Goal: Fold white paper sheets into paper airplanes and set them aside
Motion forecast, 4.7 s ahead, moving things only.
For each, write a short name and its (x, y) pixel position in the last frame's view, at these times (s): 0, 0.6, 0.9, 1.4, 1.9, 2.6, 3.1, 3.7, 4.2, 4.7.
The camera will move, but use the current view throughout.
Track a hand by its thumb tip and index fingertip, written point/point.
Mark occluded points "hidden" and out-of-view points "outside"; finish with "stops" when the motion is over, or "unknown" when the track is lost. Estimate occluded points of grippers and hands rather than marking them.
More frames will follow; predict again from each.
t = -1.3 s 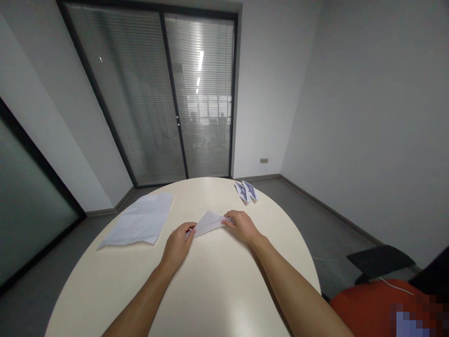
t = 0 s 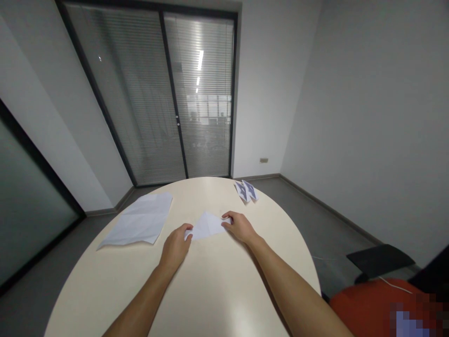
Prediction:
left hand: (189, 235)/(192, 229) (191, 240)/(201, 233) (200, 239)/(201, 234) (203, 239)/(204, 234) (214, 245)/(213, 234) (217, 249)/(216, 234) (216, 248)/(215, 234) (220, 245)/(218, 231) stops
right hand: (224, 224)/(223, 218) (226, 223)/(223, 217) (227, 224)/(223, 220) (221, 231)/(207, 231) (220, 228)/(213, 229) (226, 229)/(218, 230) (229, 228)/(225, 231) (226, 230)/(219, 229) (230, 228)/(226, 230) (222, 226)/(229, 224)

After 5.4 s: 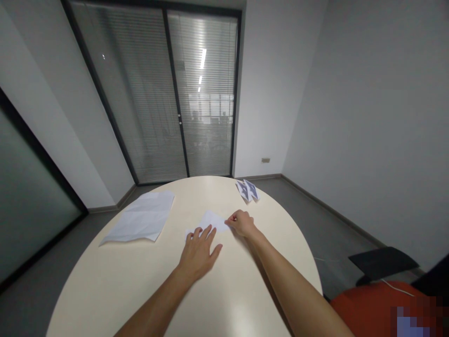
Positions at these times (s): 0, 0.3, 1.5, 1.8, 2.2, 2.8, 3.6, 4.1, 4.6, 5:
left hand: (219, 245)/(217, 230) (219, 245)/(216, 230) (189, 233)/(186, 233) (190, 232)/(188, 235) (190, 234)/(191, 236) (194, 237)/(195, 236) (193, 235)/(194, 236) (193, 232)/(194, 232) (192, 230)/(194, 227) (188, 228)/(192, 226)

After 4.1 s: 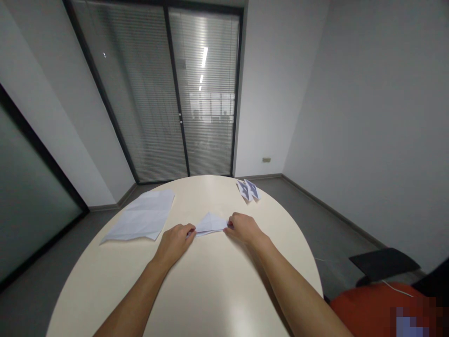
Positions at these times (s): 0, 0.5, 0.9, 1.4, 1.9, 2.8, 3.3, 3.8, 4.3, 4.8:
folded white paper: (210, 224) (210, 223) (209, 222) (209, 221) (207, 217) (210, 223) (209, 226) (211, 230) (212, 234) (213, 234)
left hand: (193, 232)/(194, 231) (193, 229)/(194, 227) (188, 228)/(193, 225) (187, 225)/(191, 222) (188, 223)/(191, 219) (195, 230)/(197, 225) (200, 239)/(210, 232) (205, 241)/(211, 237) (208, 244)/(210, 242) (208, 243)/(210, 239)
right hand: (227, 228)/(230, 227) (230, 228)/(231, 227) (231, 225)/(230, 225) (230, 217)/(228, 217) (225, 212)/(223, 211) (212, 233)/(207, 232) (213, 237)/(209, 236) (214, 240)/(212, 228) (212, 241)/(210, 224) (212, 243)/(211, 221)

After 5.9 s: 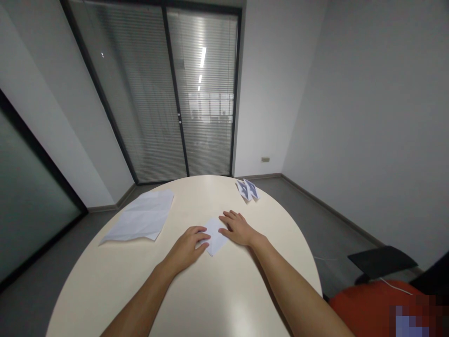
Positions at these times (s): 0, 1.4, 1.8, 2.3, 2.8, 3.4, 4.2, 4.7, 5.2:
left hand: (206, 243)/(211, 237) (206, 243)/(211, 236) (205, 248)/(213, 247) (206, 251)/(212, 247) (207, 247)/(212, 245) (207, 247)/(211, 244) (206, 244)/(211, 243) (205, 241)/(210, 241) (204, 237)/(208, 236)
right hand: (220, 230)/(219, 218) (213, 256)/(211, 222) unknown

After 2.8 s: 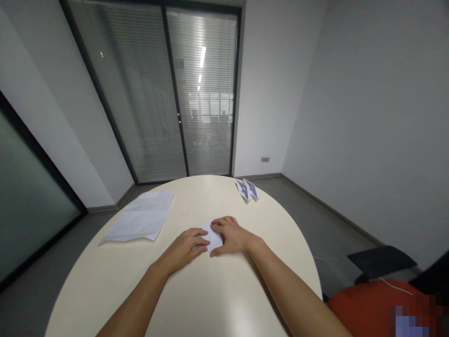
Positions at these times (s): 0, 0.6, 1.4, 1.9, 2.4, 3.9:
left hand: (206, 247)/(211, 245) (205, 247)/(210, 244) (205, 244)/(210, 243) (204, 241)/(209, 242) (203, 237)/(207, 237) (200, 233)/(202, 232)
right hand: (212, 257)/(209, 231) (213, 260)/(208, 230) (214, 252)/(210, 230) (217, 242)/(218, 237) (218, 235)/(218, 236) (218, 227)/(215, 229)

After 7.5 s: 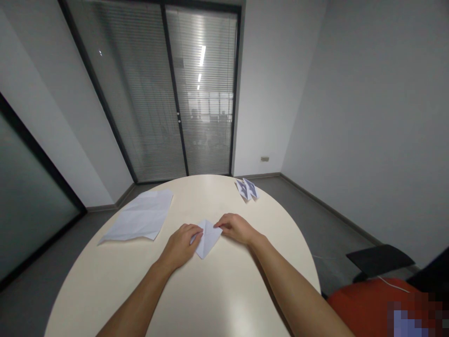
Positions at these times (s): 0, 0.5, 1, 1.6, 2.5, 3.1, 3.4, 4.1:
folded white paper: (207, 239) (209, 229) (208, 221) (210, 229) (210, 240) stops
left hand: (201, 233)/(205, 233) (193, 240)/(202, 229) (193, 225)/(195, 225) (196, 228)/(197, 224) (191, 237)/(199, 238) (200, 238)/(202, 234) (202, 238)/(203, 233) (205, 244)/(206, 232)
right hand: (220, 229)/(214, 228) (224, 221)/(219, 221) (222, 221)/(222, 221) (222, 224)/(222, 224) (229, 231)/(216, 232) (217, 239)/(216, 232) (212, 248)/(210, 231) (211, 247)/(208, 232)

